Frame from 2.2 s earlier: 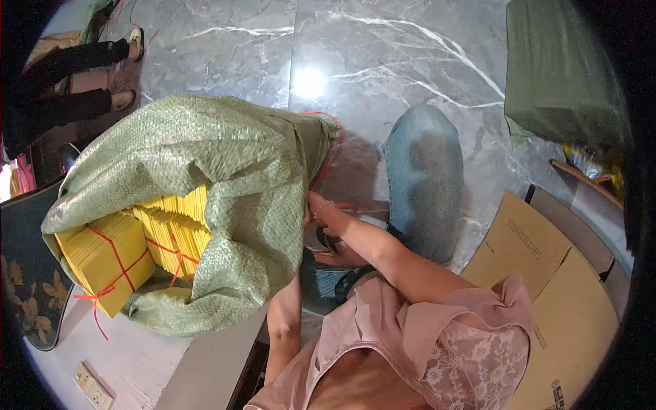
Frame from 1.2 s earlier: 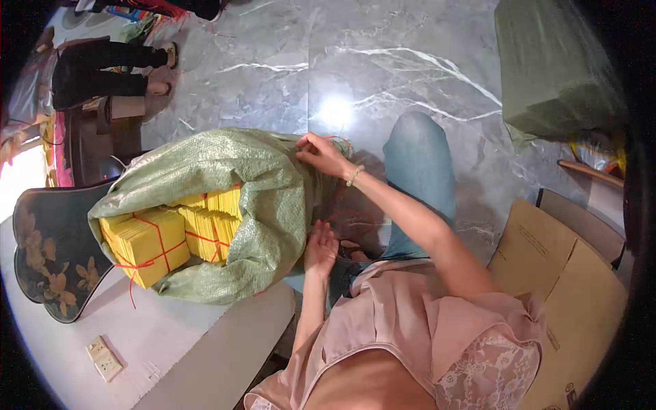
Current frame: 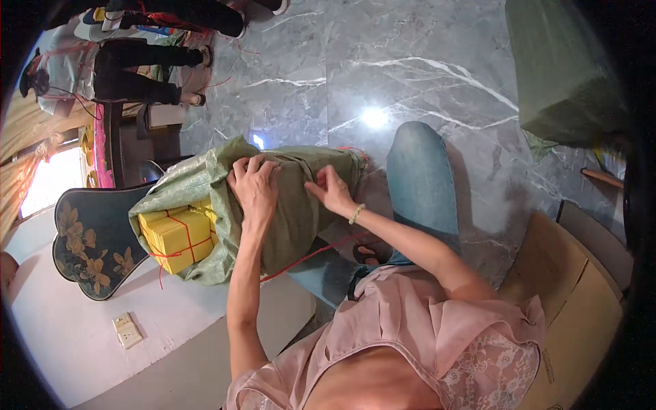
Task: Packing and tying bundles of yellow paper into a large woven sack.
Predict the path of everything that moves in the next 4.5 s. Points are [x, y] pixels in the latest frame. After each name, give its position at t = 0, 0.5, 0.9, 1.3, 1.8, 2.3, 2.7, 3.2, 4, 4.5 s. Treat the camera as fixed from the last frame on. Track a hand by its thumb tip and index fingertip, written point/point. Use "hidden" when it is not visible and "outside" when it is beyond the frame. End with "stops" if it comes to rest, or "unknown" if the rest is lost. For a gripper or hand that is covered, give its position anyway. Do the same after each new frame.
green woven sack of yellow paper bundles: [244, 207] [245, 218] [243, 212] [241, 215] [226, 211] [237, 200] [237, 205] [196, 234] [212, 248] [198, 276]
left hand: [275, 174]/[270, 167] [241, 188]/[239, 187] [285, 263]/[230, 271] [269, 263]/[269, 261] [250, 243]/[251, 243] [224, 242]/[226, 238] [225, 260]/[221, 247] [259, 249]/[256, 250] [221, 265]/[208, 256] [171, 286]/[185, 276]
right hand: [310, 183]/[322, 178] [303, 226]/[311, 218] [307, 225]/[311, 221] [309, 232]/[314, 229] [312, 218]/[317, 206] [306, 231]/[315, 215] [315, 196]/[331, 187] [254, 231]/[209, 192] [244, 203]/[248, 198] [237, 260]/[234, 253]

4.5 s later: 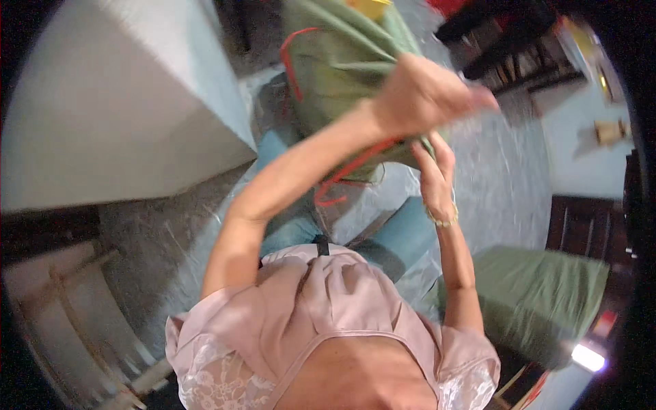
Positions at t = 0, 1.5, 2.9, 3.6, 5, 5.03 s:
green woven sack of yellow paper bundles: [354, 72] [339, 90] [339, 85] [368, 111] [364, 80] [361, 78]
left hand: [487, 121]/[456, 113] [302, 70]/[304, 63] [396, 123]/[375, 94] [329, 163]/[338, 158] [329, 147]/[338, 137] [331, 144]/[341, 133]
right hand: [418, 150]/[414, 140] [352, 176]/[342, 176] [325, 166]/[325, 161] [445, 153]/[439, 147] [362, 120]/[350, 93] [361, 122]/[348, 96]

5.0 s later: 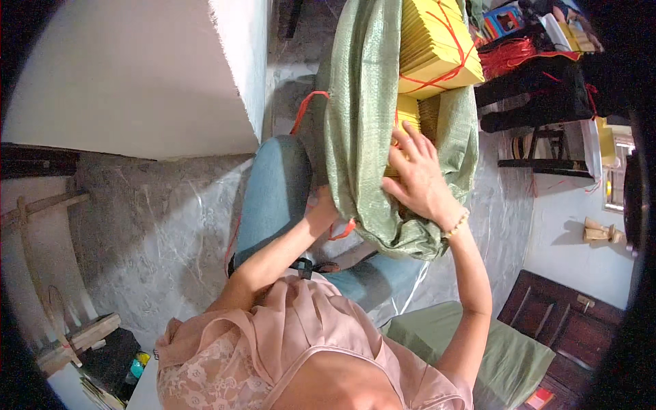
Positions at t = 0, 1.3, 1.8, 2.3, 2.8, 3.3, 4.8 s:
green woven sack of yellow paper bundles: [398, 123] [377, 129] [394, 137] [370, 143] [350, 133] [341, 117] [298, 92]
left hand: [340, 173]/[353, 165] [287, 156]/[309, 151] [286, 145]/[310, 141] [288, 148]/[313, 146] [323, 150]/[342, 151] [358, 154]/[359, 149] [302, 186]/[310, 165]
right hand: [387, 176]/[385, 145] [357, 164]/[352, 139] [350, 152]/[348, 125] [378, 148]/[375, 125] [382, 189]/[370, 180] [393, 182]/[383, 173] [271, 188]/[275, 192]

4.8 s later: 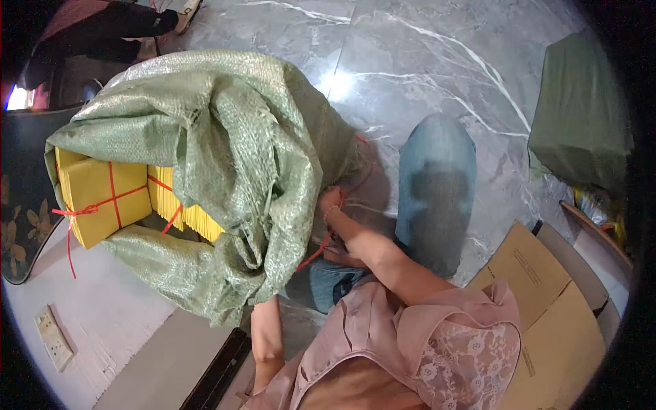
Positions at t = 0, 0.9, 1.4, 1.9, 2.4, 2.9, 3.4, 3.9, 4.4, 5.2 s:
green woven sack of yellow paper bundles: [210, 179] [205, 186] [197, 190] [201, 173] [194, 170] [193, 178] [231, 142] [148, 207] [149, 223] [135, 175]
left hand: [275, 236]/[259, 216] [303, 200]/[318, 196] [298, 205]/[302, 208] [301, 194]/[307, 200] [290, 199]/[296, 203] [295, 206]/[300, 208] [285, 219]/[291, 200] [199, 229]/[195, 215] [156, 247]/[155, 227] [185, 253]/[187, 237]
right hand: [319, 201]/[326, 196] [312, 198]/[305, 200] [307, 191]/[300, 193] [315, 190]/[301, 200] [306, 194]/[300, 196] [338, 137]/[344, 130] [295, 34]/[287, 40] [229, 240]/[192, 242] [210, 287]/[139, 249] [207, 247]/[192, 226]

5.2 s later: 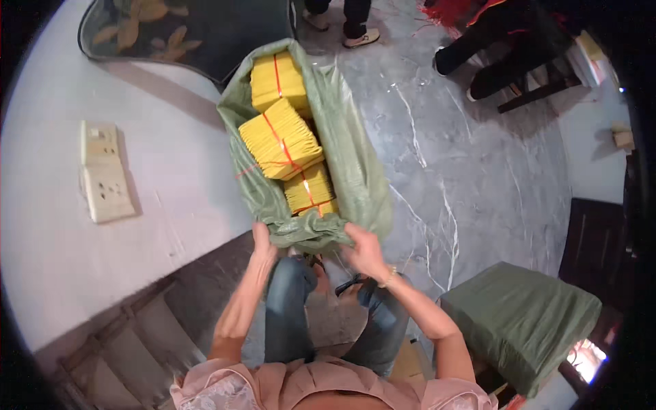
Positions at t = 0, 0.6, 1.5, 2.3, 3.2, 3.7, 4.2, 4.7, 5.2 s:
green woven sack of yellow paper bundles: [302, 154] [294, 165] [298, 155] [307, 159] [302, 139] [304, 136] [307, 149] [287, 121] [287, 121]
left hand: [271, 211]/[277, 202] [240, 204]/[238, 209] [235, 115]/[214, 109] [226, 136]/[226, 133] [221, 95]/[219, 103] [360, 216]/[325, 196] [365, 236]/[352, 238] [351, 138]/[352, 141] outside
right hand: [346, 246]/[349, 236] [332, 189]/[363, 157] [335, 99]/[361, 70] [330, 80]/[328, 80] [331, 71]/[332, 67] [381, 115]/[363, 100] [451, 162]/[440, 153] [444, 61]/[438, 61] outside

